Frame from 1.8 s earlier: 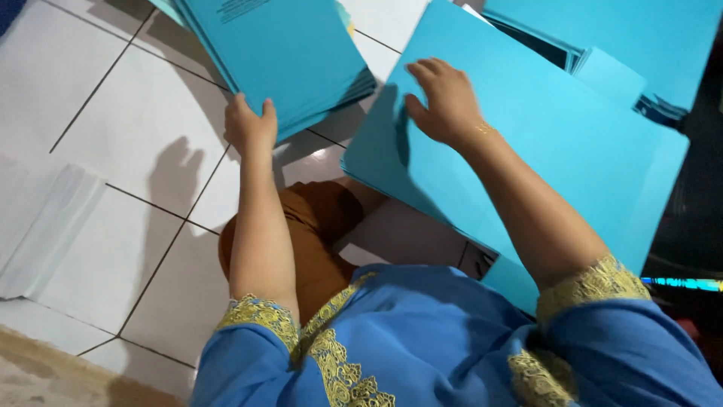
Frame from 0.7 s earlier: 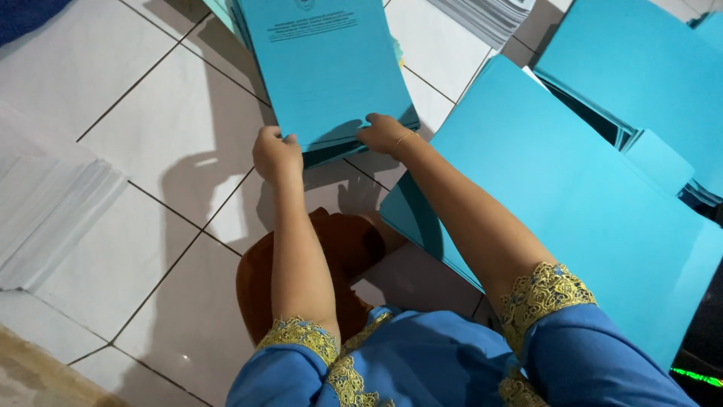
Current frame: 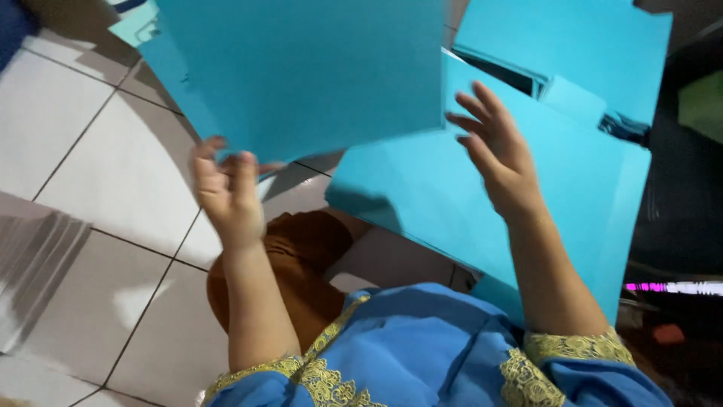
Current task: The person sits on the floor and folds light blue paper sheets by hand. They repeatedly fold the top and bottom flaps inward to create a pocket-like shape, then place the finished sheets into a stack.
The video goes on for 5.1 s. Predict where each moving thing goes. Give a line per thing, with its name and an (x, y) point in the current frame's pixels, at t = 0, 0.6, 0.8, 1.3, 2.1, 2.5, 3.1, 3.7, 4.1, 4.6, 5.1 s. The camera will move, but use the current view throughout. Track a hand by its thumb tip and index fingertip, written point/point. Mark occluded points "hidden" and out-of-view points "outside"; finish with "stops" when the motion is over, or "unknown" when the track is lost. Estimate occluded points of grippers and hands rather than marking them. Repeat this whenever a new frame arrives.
light blue paper folder: (303, 62) (566, 207) (562, 208) (569, 199) (516, 187) (512, 184) (477, 176) (495, 177) (472, 171) (497, 174) (478, 175)
left hand: (244, 152)/(228, 145) (469, 264)/(460, 236) (469, 279)/(455, 238) (476, 258)/(456, 241) (464, 258)/(451, 275) (532, 187)/(526, 146) (522, 185)/(504, 139) (522, 183)/(500, 137) (518, 182)/(496, 135) (527, 185)/(501, 140) (527, 186)/(500, 138)
right hand: (469, 137)/(476, 87) (590, 316)/(601, 294) (584, 317)/(593, 295) (606, 305)/(578, 292) (614, 315)/(626, 290) (592, 313)/(603, 282) (592, 146)/(620, 140) (574, 253)/(606, 243) (589, 142)/(620, 139) (557, 265)/(592, 253) (583, 150)/(612, 146)

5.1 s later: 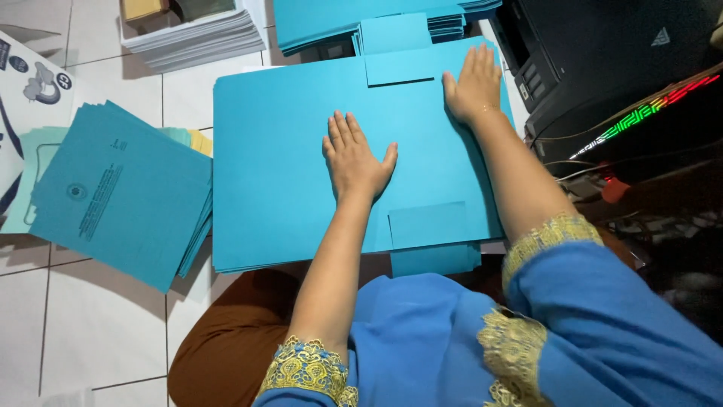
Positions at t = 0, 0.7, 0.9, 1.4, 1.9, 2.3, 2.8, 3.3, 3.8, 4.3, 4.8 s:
left hand: (396, 147)/(349, 118) (372, 86)/(356, 60) (395, 143)/(375, 111) (374, 90)/(358, 62) (406, 221)/(392, 181) (370, 88)/(351, 61) (393, 226)/(368, 186) (382, 217)/(366, 183) (381, 218)/(365, 184) (399, 209)/(377, 173) (453, 117)/(420, 79)
right hand: (444, 73)/(473, 50) (477, 192)/(504, 165) (477, 193)/(504, 164) (477, 192)/(504, 163) (471, 194)/(504, 162) (460, 199)/(505, 161) (456, 209)/(492, 165) (397, 280)/(401, 218) (386, 280)/(390, 211) (468, 212)/(504, 169) (461, 228)/(490, 175)

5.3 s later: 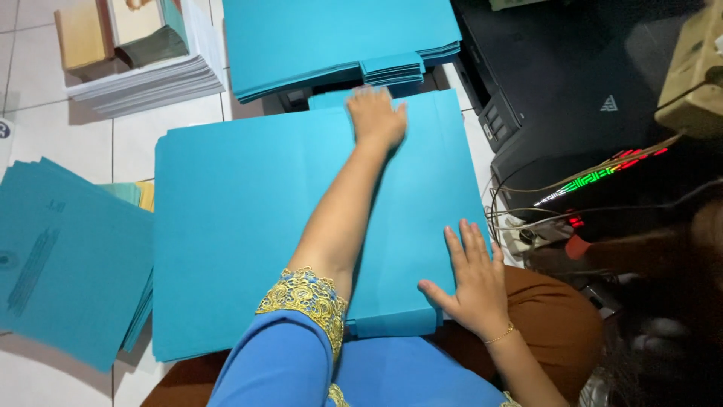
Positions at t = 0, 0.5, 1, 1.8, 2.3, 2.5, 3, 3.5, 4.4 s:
left hand: (406, 105)/(384, 93) (310, 108)/(284, 92) (428, 134)/(423, 101) (367, 277)/(334, 238) (357, 276)/(337, 240) (359, 279)/(336, 242) stops
right hand: (418, 284)/(446, 229) (418, 282)/(444, 228) (418, 280)/(445, 227) (417, 278)/(444, 227) (398, 278)/(405, 243) (436, 268)/(459, 237) (402, 238)/(430, 199) (396, 158)/(423, 125) (516, 330)/(529, 301)

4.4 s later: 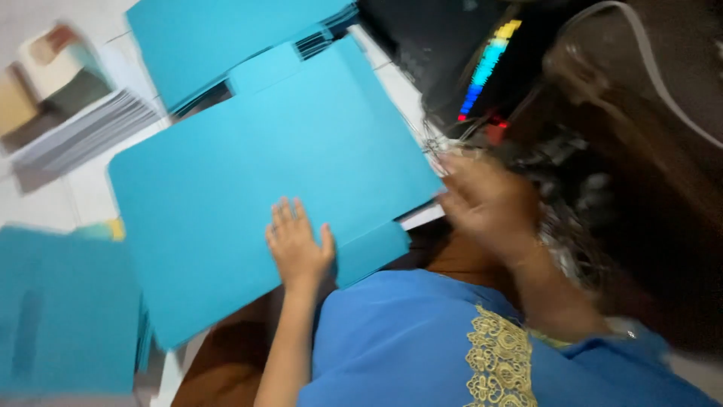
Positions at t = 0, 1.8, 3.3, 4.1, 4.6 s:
left hand: (324, 228)/(294, 202) (323, 227)/(293, 201) (358, 223)/(321, 200) (266, 108)/(228, 93) (348, 218)/(301, 197)
right hand: (444, 195)/(442, 166) outside (366, 179)/(376, 144) stops

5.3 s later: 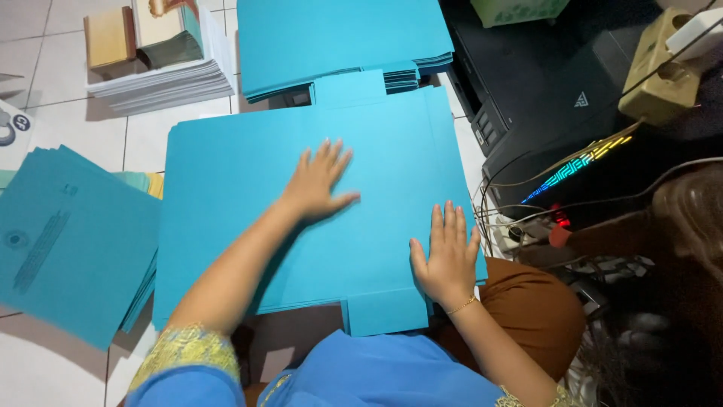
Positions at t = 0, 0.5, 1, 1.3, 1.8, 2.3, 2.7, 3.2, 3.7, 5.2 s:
left hand: (359, 197)/(349, 151) (349, 202)/(309, 177) (378, 261)/(366, 225) (382, 265)/(368, 225) (383, 264)/(368, 224) (374, 259)/(368, 224) (377, 262)/(369, 226) (376, 261)/(369, 225) (371, 256)/(361, 224) (305, 249)/(274, 223)
right hand: (412, 241)/(435, 207) (414, 240)/(437, 208) (382, 268)/(391, 234) (401, 177)/(432, 147) (410, 187)/(433, 156) (383, 271)/(384, 236) (402, 145)/(424, 119) (412, 209)/(431, 176) (391, 262)/(398, 229) (440, 237)/(457, 207)

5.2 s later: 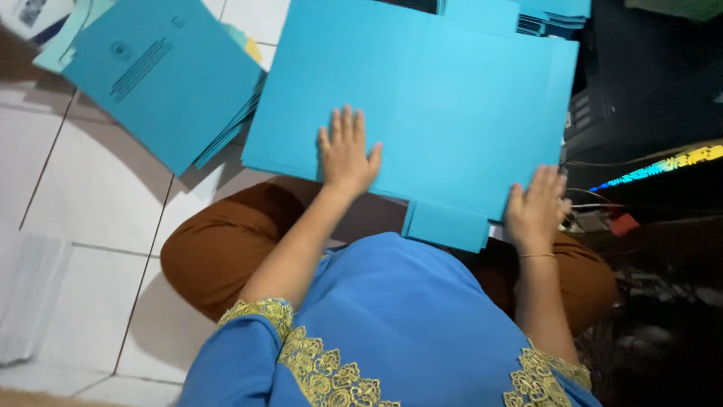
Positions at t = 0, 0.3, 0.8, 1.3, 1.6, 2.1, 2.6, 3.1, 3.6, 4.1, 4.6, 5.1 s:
light blue paper folder: (164, 77) (164, 77) (164, 77) (164, 77) (161, 77) (112, 45) outside (476, 117) (468, 111) (406, 93) (427, 97) (414, 96)
left hand: (381, 151)/(363, 117) (426, 175)/(423, 139) (358, 134)/(334, 100) (150, 131)/(140, 134) (178, 152)/(164, 162) (121, 132)/(109, 126) (289, 127)/(284, 111) (423, 202)/(393, 156) (392, 179)/(389, 169) (353, 159)/(353, 192) (393, 189)/(388, 191) (425, 134)/(407, 92)
right hand: (509, 186)/(536, 165) (438, 181)/(448, 152) (427, 159)/(446, 132) (240, 88)/(238, 78) (221, 89)/(233, 70) (221, 73)/(232, 60) (456, 123)/(469, 96) (526, 209)/(536, 194) (495, 202)/(533, 191) (533, 199)/(532, 183) (529, 210)/(556, 183) (507, 168)/(525, 144)

